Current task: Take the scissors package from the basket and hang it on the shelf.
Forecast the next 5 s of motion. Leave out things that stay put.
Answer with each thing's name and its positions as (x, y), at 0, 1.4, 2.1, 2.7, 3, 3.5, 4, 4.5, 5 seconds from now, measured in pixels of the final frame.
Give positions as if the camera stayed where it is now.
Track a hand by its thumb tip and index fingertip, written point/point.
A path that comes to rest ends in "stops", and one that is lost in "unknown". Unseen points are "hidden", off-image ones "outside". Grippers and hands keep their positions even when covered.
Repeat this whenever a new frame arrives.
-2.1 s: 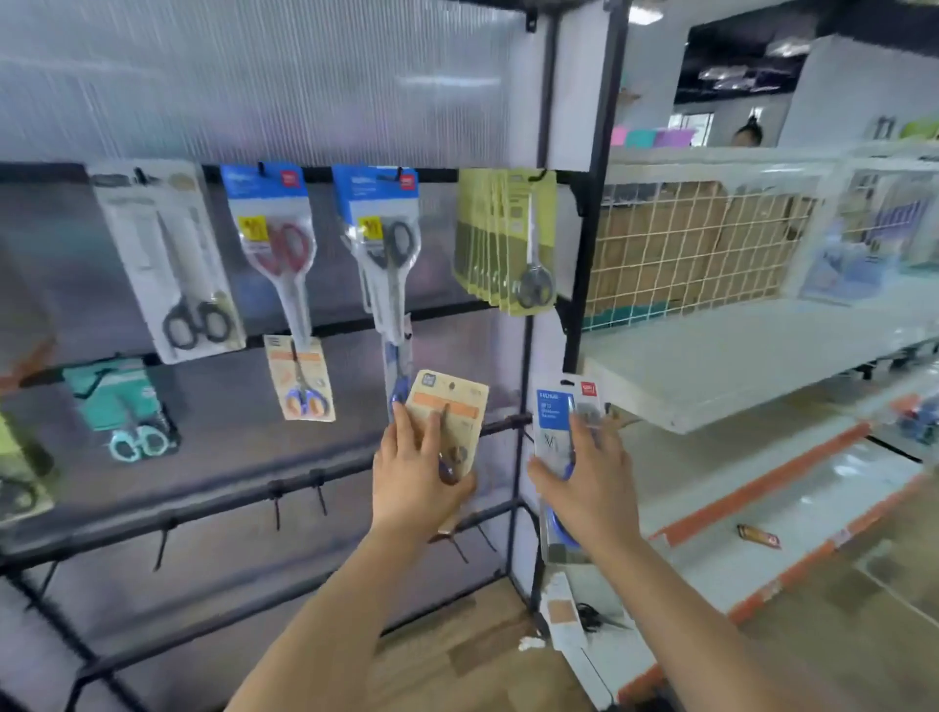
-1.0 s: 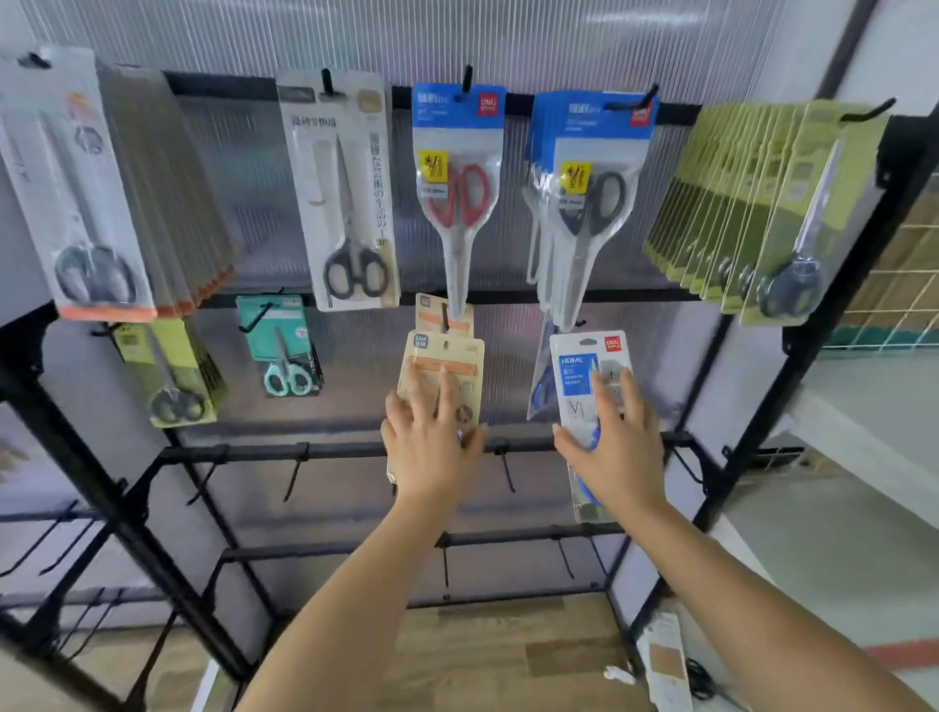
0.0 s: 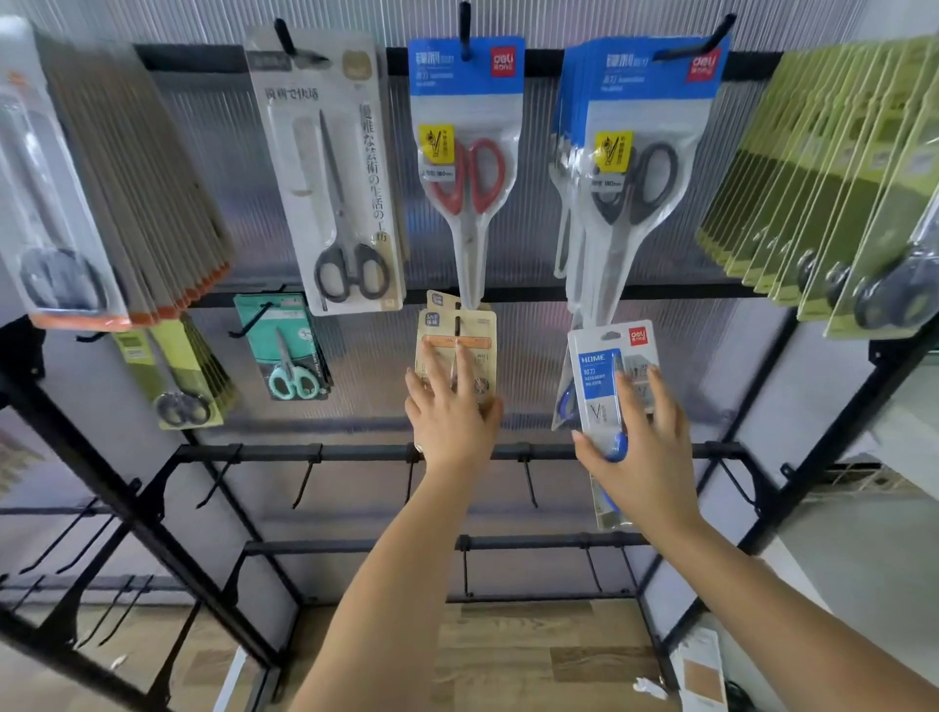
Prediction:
blue-handled scissors package: (618, 414) (602, 427) (624, 424) (602, 391) (590, 372) (586, 360) stops
left hand: (497, 393)/(453, 342) (588, 437)/(607, 448) (599, 403)/(612, 413) (577, 391)/(584, 396) (563, 374)/(571, 382) (563, 365)/(563, 369) (562, 372)/(549, 372) (632, 548)/(628, 496) outside
right hand: (576, 435)/(622, 371) (580, 470)/(608, 397) (643, 330)/(646, 324) (627, 314)/(635, 308) (615, 304)/(626, 300) (613, 297)/(621, 294) (644, 357)/(650, 329) (669, 586)/(707, 537) outside

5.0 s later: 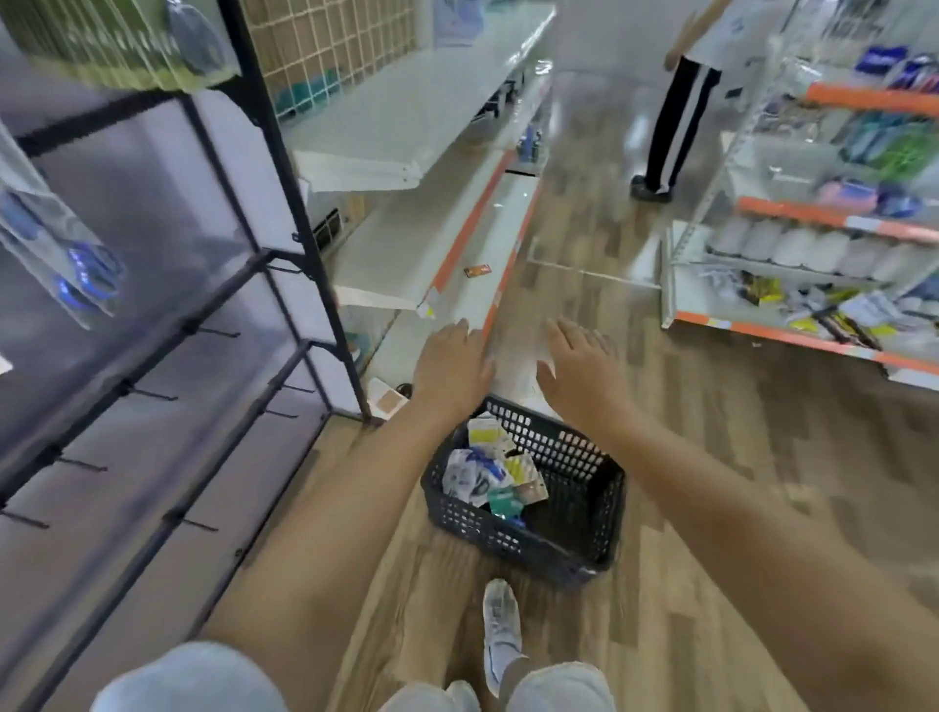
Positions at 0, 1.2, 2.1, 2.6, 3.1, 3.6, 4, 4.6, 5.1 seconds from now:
olive-and-cream scissors package: (518, 468) (518, 468) (518, 468) (522, 474) (526, 474) (541, 478) (522, 476) (525, 483) (532, 472)
left hand: (488, 349)/(473, 324) (498, 478)/(497, 460) (532, 485)/(525, 458) (526, 489)/(519, 456) (528, 491)/(522, 461) (544, 494)/(544, 475) (532, 463)/(531, 475) (517, 466)/(518, 468) (528, 466)/(514, 462)
right hand: (543, 358)/(549, 312) (553, 537)/(565, 513) (535, 491)/(540, 462) (529, 511)/(529, 471) (548, 508)/(546, 473) (548, 480)/(554, 455) (537, 458)/(543, 464) (529, 478)/(532, 464) (544, 475)/(544, 473)

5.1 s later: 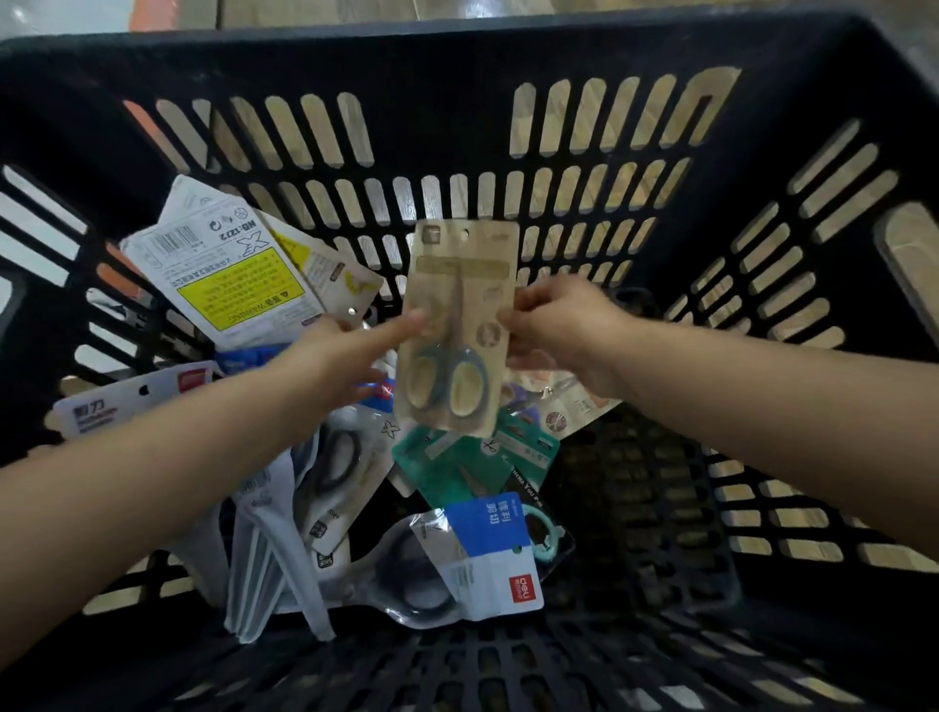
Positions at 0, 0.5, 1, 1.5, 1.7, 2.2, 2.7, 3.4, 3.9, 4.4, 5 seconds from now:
olive-and-cream scissors package: (456, 326) (449, 361) (458, 362) (449, 369) (449, 371) (445, 375) (443, 368) (437, 367) (410, 317) hidden hidden
orange-and-cream scissors package: (562, 399) (562, 399) (550, 386) (547, 383) (553, 369) (573, 344) (550, 334) (549, 317) (657, 260) hidden hidden
left hand: (430, 311)/(386, 328) (479, 427)/(427, 301) (475, 436)/(446, 325) (475, 433)/(434, 336) (474, 432)/(433, 333) (469, 423)/(422, 321) (474, 413)/(422, 318) (471, 391)/(434, 313) (463, 375)/(405, 271) unknown
right hand: (500, 315)/(496, 312) (473, 370)/(476, 368) (574, 451)/(519, 348) (579, 425)/(505, 353) (599, 373)/(508, 353) (612, 336)/(520, 369) (566, 384)/(547, 295) (502, 363)/(562, 285) (588, 370)/(650, 243) unknown

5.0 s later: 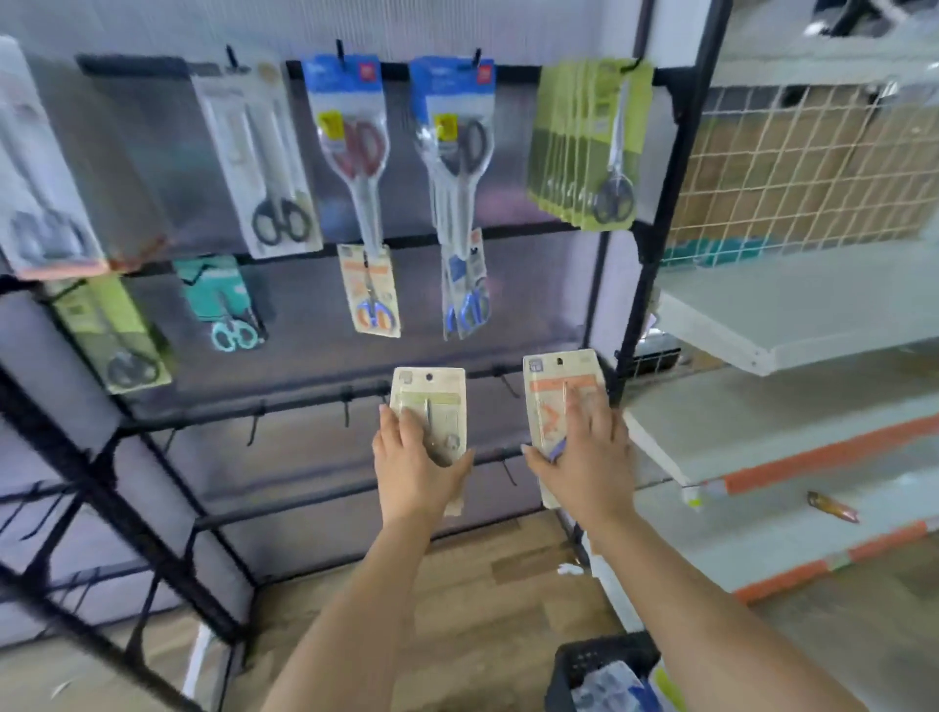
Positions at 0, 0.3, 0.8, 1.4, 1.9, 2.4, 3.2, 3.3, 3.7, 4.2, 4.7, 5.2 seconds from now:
olive-and-cream scissors package: (428, 429) (322, 417) (227, 401) (324, 362) (262, 364) (263, 363) (259, 369) (265, 368) (365, 360) (507, 362) (565, 341) (520, 356)
orange-and-cream scissors package: (566, 418) (464, 393) (375, 377) (447, 343) (389, 315) (381, 309) (371, 290) (370, 290) (370, 300) stops
left hand: (473, 451)/(417, 424) (370, 435)/(310, 406) (279, 422)/(222, 391) (363, 377)/(316, 362) (305, 379)/(253, 374) (303, 377)/(250, 364) (292, 385)/(237, 360) (298, 386)/(245, 361) (394, 388)/(350, 352) (493, 365)/(462, 370) (538, 369)/(532, 374) (499, 380)/(493, 387)
right hand: (524, 444)/(573, 384) (418, 426)/(464, 360) (326, 406)/(372, 343) (413, 375)/(447, 322) (360, 350)/(382, 299) (354, 343)/(377, 293) (345, 329)/(371, 281) (347, 335)/(372, 280) (390, 311)/(393, 327) (522, 317)/(516, 317) (578, 297)/(575, 297) (532, 312)/(531, 312)

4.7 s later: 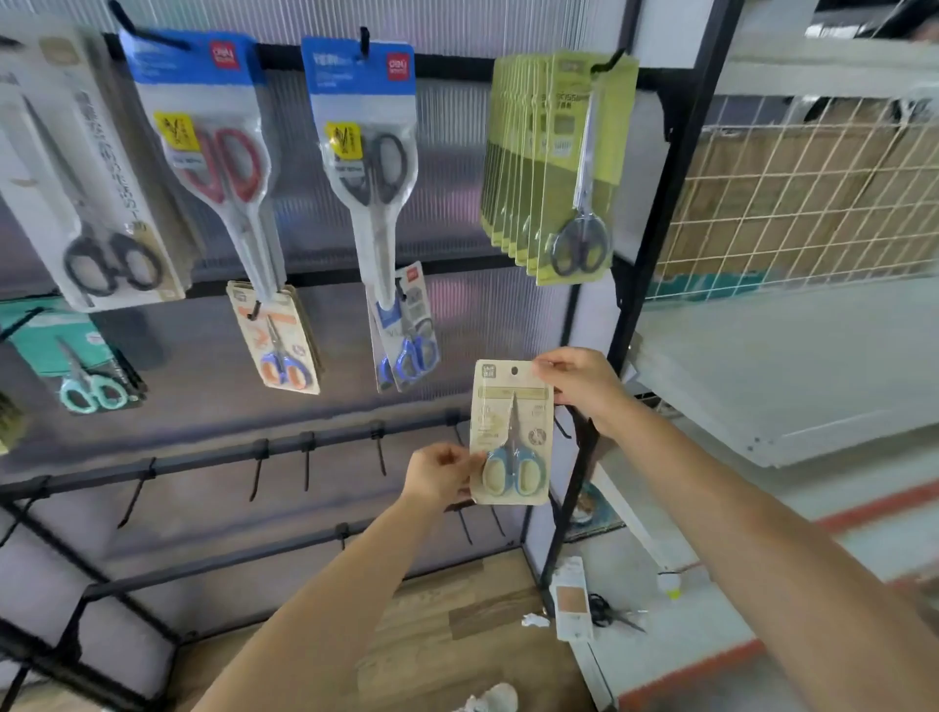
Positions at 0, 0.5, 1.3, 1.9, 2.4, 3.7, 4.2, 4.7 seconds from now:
olive-and-cream scissors package: (512, 432) (454, 445) (29, 542) outside outside (30, 529) (31, 534) hidden
left hand: (481, 456)/(472, 463) (433, 464)/(423, 475) (40, 559)/(29, 579) outside outside (36, 551)/(39, 552) (150, 630)/(157, 612) outside
right hand: (534, 366)/(529, 367) (474, 382)/(474, 381) (76, 459)/(62, 463) outside (10, 545)/(5, 554) (51, 501)/(79, 483) (194, 638)/(223, 601) outside

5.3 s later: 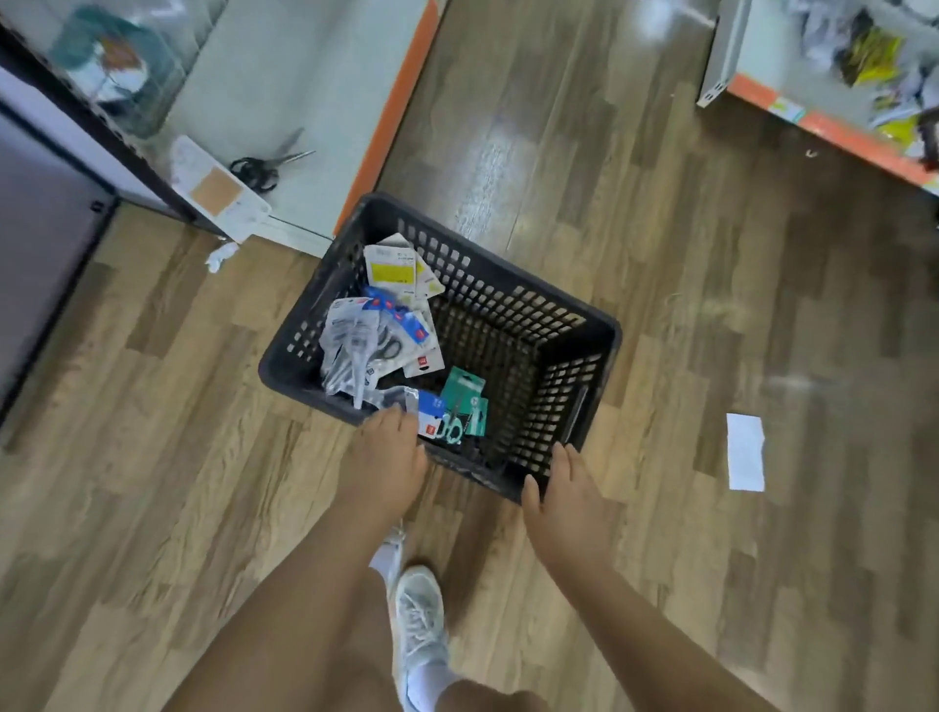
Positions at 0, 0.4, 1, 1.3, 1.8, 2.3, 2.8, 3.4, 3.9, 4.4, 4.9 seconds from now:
blue-and-white pouch of black scissors: (414, 410) (414, 410) (414, 410) (428, 414) (426, 406) (431, 359) (436, 356) stops
teal scissors package: (458, 404) (458, 404) (458, 404) (458, 410) (464, 401) (466, 373) (468, 373) (472, 375) (472, 378) (485, 372) (489, 367)
left hand: (424, 434)/(415, 412) (426, 401)/(418, 382) (405, 419)/(434, 388) (412, 427)/(442, 389) (430, 405)/(429, 392) (438, 330)/(432, 323) (434, 366)/(437, 323) (440, 365)/(439, 323) (441, 364)/(440, 323) (444, 365)/(442, 323) (448, 371)/(442, 326)
right hand: (531, 467)/(560, 432) (494, 435)/(514, 404) (469, 425)/(445, 381) (475, 422)/(435, 379) (470, 414)/(461, 371) (469, 381)/(476, 345) (454, 392)/(452, 343) (471, 397)/(472, 358) (462, 394)/(451, 358) (499, 388)/(463, 373) (466, 361)/(506, 351)

